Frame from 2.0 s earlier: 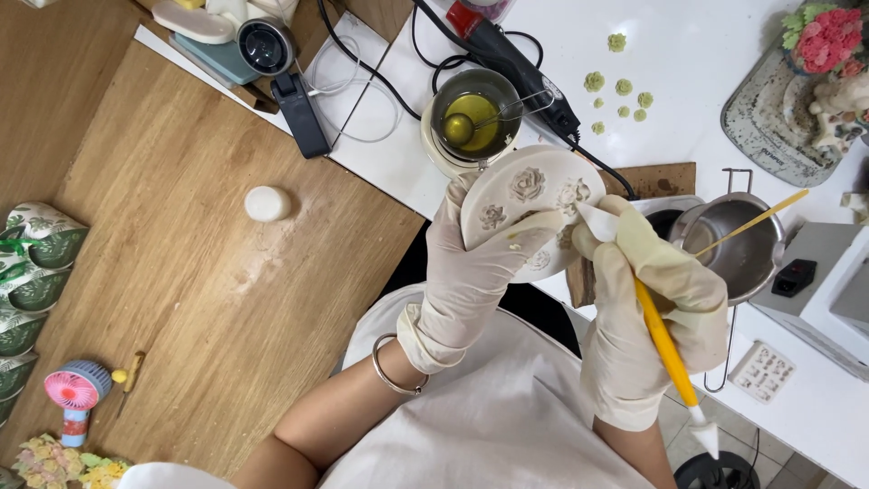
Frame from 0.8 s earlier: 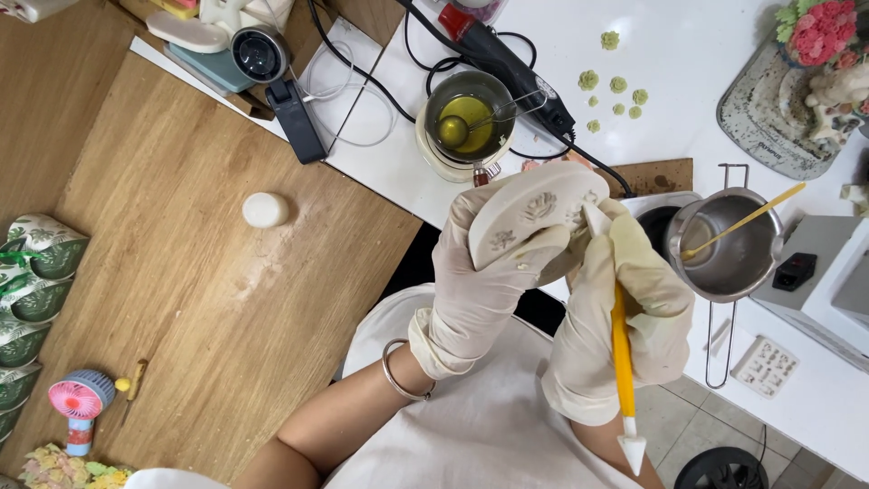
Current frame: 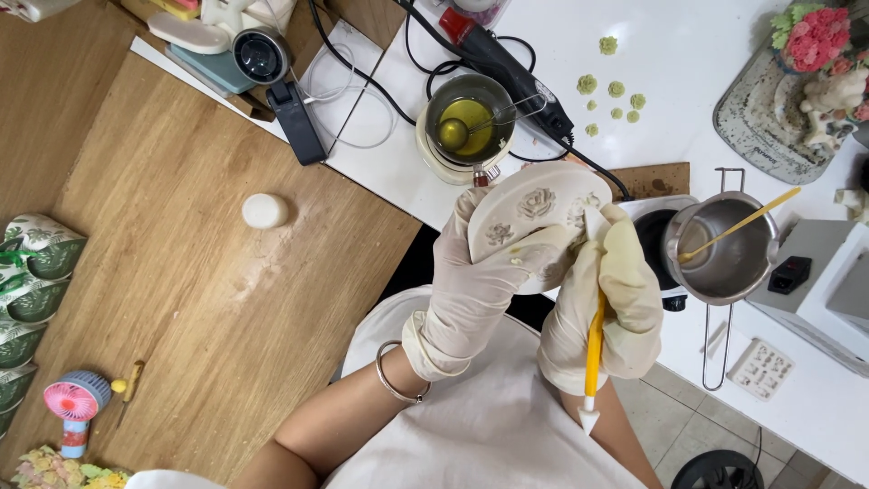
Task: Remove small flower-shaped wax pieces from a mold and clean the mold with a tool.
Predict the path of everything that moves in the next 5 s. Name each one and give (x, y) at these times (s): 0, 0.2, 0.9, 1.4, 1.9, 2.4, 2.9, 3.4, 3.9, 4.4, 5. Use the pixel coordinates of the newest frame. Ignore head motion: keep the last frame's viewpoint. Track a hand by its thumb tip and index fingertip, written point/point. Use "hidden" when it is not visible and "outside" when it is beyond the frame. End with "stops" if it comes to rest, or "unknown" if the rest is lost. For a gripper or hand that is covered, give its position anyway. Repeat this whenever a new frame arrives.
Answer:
round white silicone flower mold: (539, 224) (534, 219) (526, 213) (524, 213) (527, 217) (529, 222) (526, 217) (526, 217) (534, 220) stops
yellow sculpting tool with white tips: (595, 323) (593, 315) (579, 345) (671, 320) (631, 324) (622, 330) (649, 335) (610, 369) (634, 316) (600, 307) (638, 317)
left hand: (551, 249)/(514, 195) (541, 239)/(511, 188) (529, 223)/(501, 177) (526, 222)/(500, 173) (534, 235)/(501, 180) (541, 243)/(503, 188) (531, 229)/(501, 178) (525, 224)/(498, 179) (542, 228)/(509, 178) stops
right hand: (595, 242)/(609, 209) (589, 239)/(605, 215) (546, 305)/(529, 262) (614, 254)/(640, 260) (595, 216)/(608, 227) (588, 223)/(599, 224) (608, 254)/(639, 260) (579, 320)/(584, 298) (600, 216)/(620, 240) (588, 216)/(594, 219) (609, 229)/(627, 261)

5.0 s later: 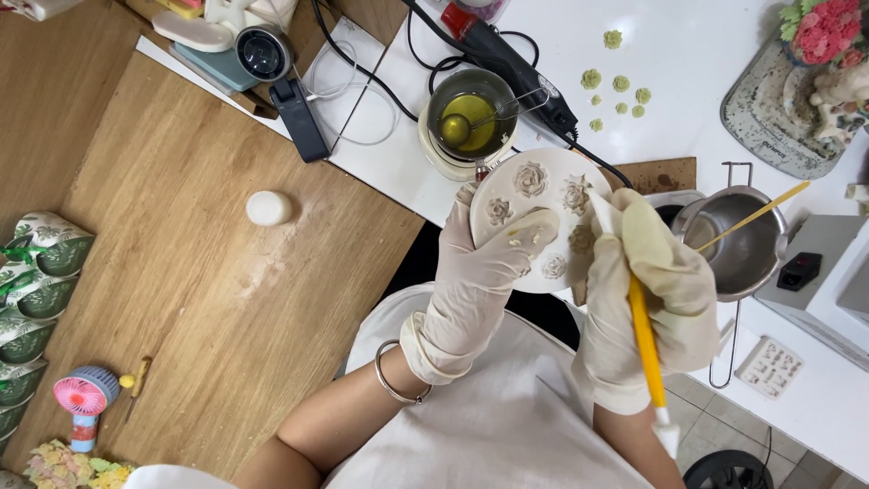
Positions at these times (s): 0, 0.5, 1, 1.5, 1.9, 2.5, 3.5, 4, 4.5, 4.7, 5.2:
round white silicone flower mold: (540, 217) (546, 219) (534, 206) (523, 199) (529, 207) (535, 213) (534, 206) (533, 207) (540, 215) (543, 216) (541, 223)
yellow sculpting tool with white tips: (639, 315) (695, 297) (708, 306) (647, 306) (642, 308) (581, 312) (651, 308) (650, 300) (704, 311) (700, 308) (719, 291)
left hand: (544, 227)/(512, 175) (550, 242)/(516, 185) (534, 222)/(505, 165) (543, 226)/(504, 164) (550, 231)/(516, 178) (556, 241)/(517, 186) (541, 234)/(496, 173) (537, 233)/(498, 170) (553, 246)/(512, 187) stops
right hand: (610, 227)/(628, 259) (610, 249)/(624, 253) (624, 248)/(618, 238) (587, 224)/(609, 211) (575, 215)/(594, 218) (576, 230)/(593, 214) (594, 259)/(600, 264) (605, 262)/(600, 283) (629, 243)/(660, 240) (622, 237)/(657, 220) (622, 235)/(655, 218)

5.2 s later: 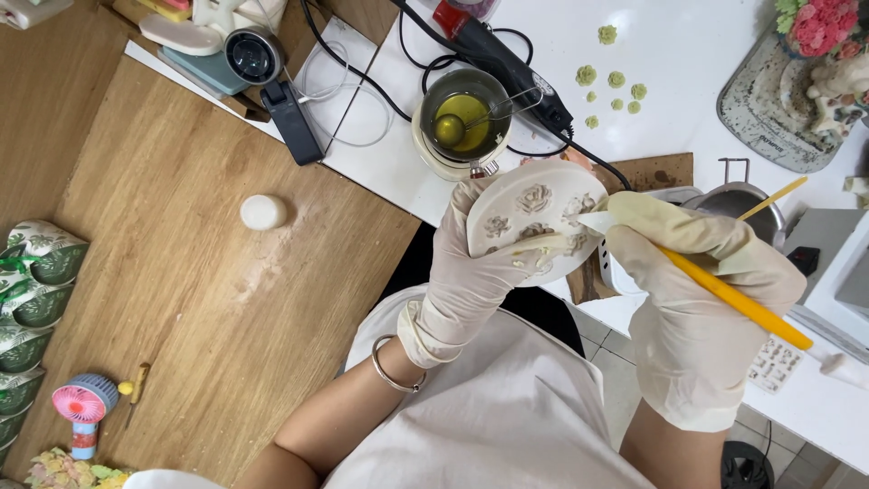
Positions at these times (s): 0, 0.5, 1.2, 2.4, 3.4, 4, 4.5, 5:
round white silicone flower mold: (538, 221) (537, 227) (543, 230) (531, 201) (519, 191) (459, 126) (452, 108) (454, 95)
yellow sculpting tool with white tips: (717, 289) (711, 321) (702, 338) (656, 339) (638, 309) (572, 178) (508, 211) (559, 197)
left hand: (553, 246)/(522, 180) (548, 254)/(526, 187) (554, 258)/(547, 169) (545, 243)/(503, 155) (536, 225)/(492, 154) (480, 145)/(437, 109) (471, 136)/(430, 103) (472, 112)/(434, 81)
right hand: (619, 233)/(652, 216) (621, 257)/(665, 262) (615, 262)/(645, 265) (592, 250)/(620, 260) (575, 229)/(601, 222) (526, 137)/(542, 123) (485, 165)/(476, 131) (517, 171)/(518, 150)

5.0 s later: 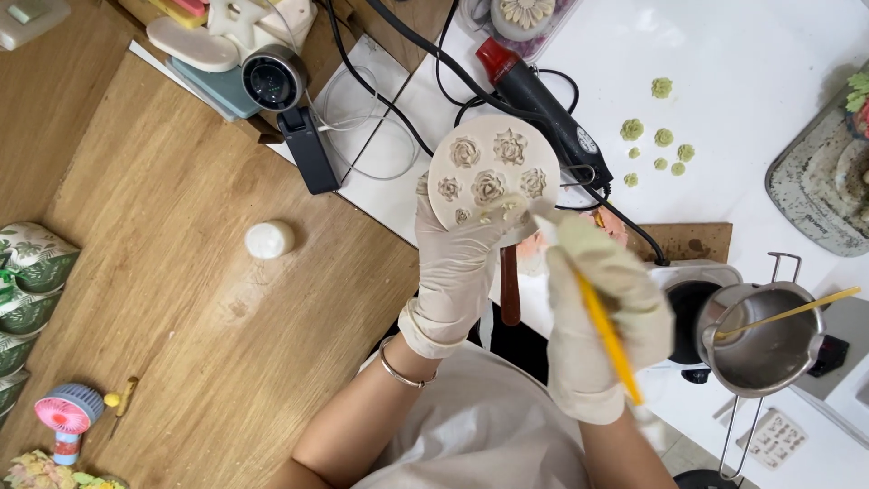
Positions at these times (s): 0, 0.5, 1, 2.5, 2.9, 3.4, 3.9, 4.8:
round white silicone flower mold: (493, 179) (497, 185) (503, 194) (508, 192) (505, 198) (513, 210) (508, 213) (515, 208)
yellow sculpting tool with white tips: (599, 321) (604, 294) (602, 304) (540, 349) (646, 327) (616, 336) (641, 326) (569, 398)
left hand: (511, 204)/(471, 158) (529, 213)/(487, 155) (520, 225)/(485, 169) (518, 217)/(488, 165) (529, 226)/(494, 166) (540, 243)/(487, 187) (533, 246)/(490, 188) (540, 246)/(488, 186)
right hand: (554, 276)/(559, 262) (554, 221)/(573, 222) (551, 223)/(575, 208) (524, 274)/(541, 250) (591, 236)/(607, 215) (574, 237)/(591, 241) (581, 243)/(605, 230) (530, 332)/(542, 310)

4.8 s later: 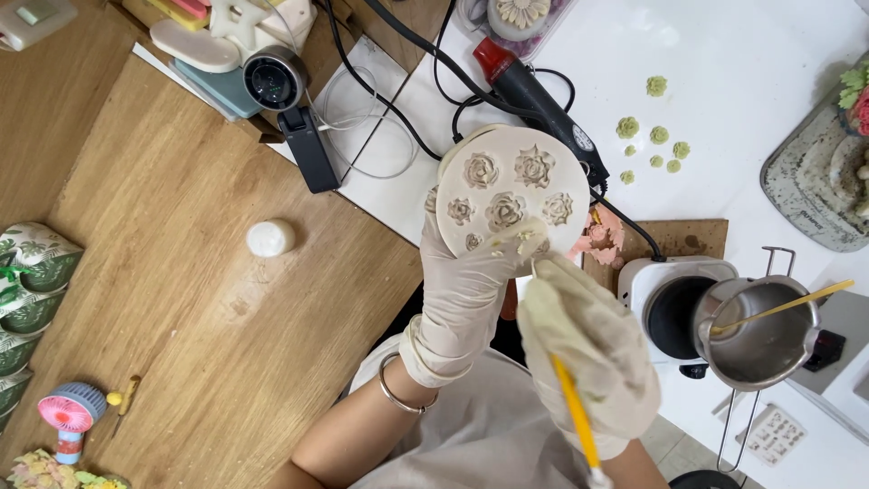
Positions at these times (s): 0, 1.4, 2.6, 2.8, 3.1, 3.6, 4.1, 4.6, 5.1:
round white silicone flower mold: (512, 200) (525, 226) (498, 193) (497, 195) (503, 199) (512, 209) (509, 202) (492, 176) (487, 141)
yellow sculpting tool with white tips: (565, 383) (584, 335) (655, 322) (670, 314) (625, 313) (574, 324) (621, 324) (530, 367) (535, 303)
left hand: (536, 236)/(485, 178) (559, 261)/(496, 198) (523, 220)/(476, 161) (523, 227)/(471, 164) (527, 240)/(473, 186) (535, 244)/(480, 189) (529, 245)/(472, 187) (514, 206)/(466, 161) (510, 165)/(474, 117)
right hand: (526, 320)/(537, 297) (569, 244)/(581, 212) (592, 245)/(616, 234) (595, 239)/(623, 239) (556, 233)/(578, 227) (549, 236)/(565, 241) (576, 243)/(592, 230) (510, 305)/(506, 284) (505, 222)/(512, 200)

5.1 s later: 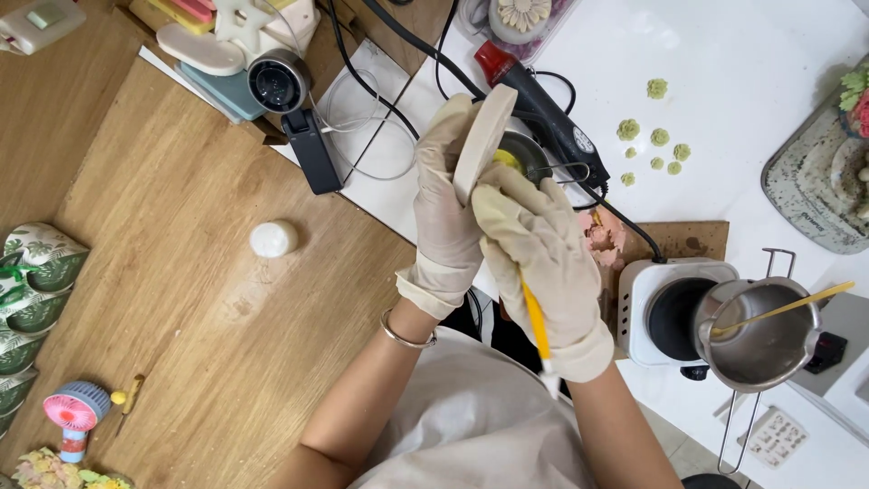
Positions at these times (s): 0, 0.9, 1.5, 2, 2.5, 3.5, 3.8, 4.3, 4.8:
round white silicone flower mold: (485, 143) (461, 138) (466, 146) (505, 176) (514, 188) (517, 192) (525, 200) (514, 203) (483, 184)
yellow sculpting tool with white tips: (531, 306) (618, 275) (615, 275) (643, 321) (662, 345) (623, 303) (612, 291) (655, 249) (658, 274)
left hand: (508, 167)/(471, 119) (495, 163)/(439, 114) (485, 167)/(439, 118) (518, 208)/(497, 137) (522, 223)/(514, 150) (526, 216)/(508, 175) (535, 224)/(516, 180) (529, 229)/(509, 181) (503, 220)/(470, 155)
right hand: (502, 224)/(509, 203) (580, 206)/(580, 175) (569, 203)/(587, 180) (594, 242)/(630, 246) (609, 266)/(644, 281) (585, 237)/(607, 244) (564, 231)/(584, 244) (617, 183)/(630, 190) (585, 201)/(595, 225)

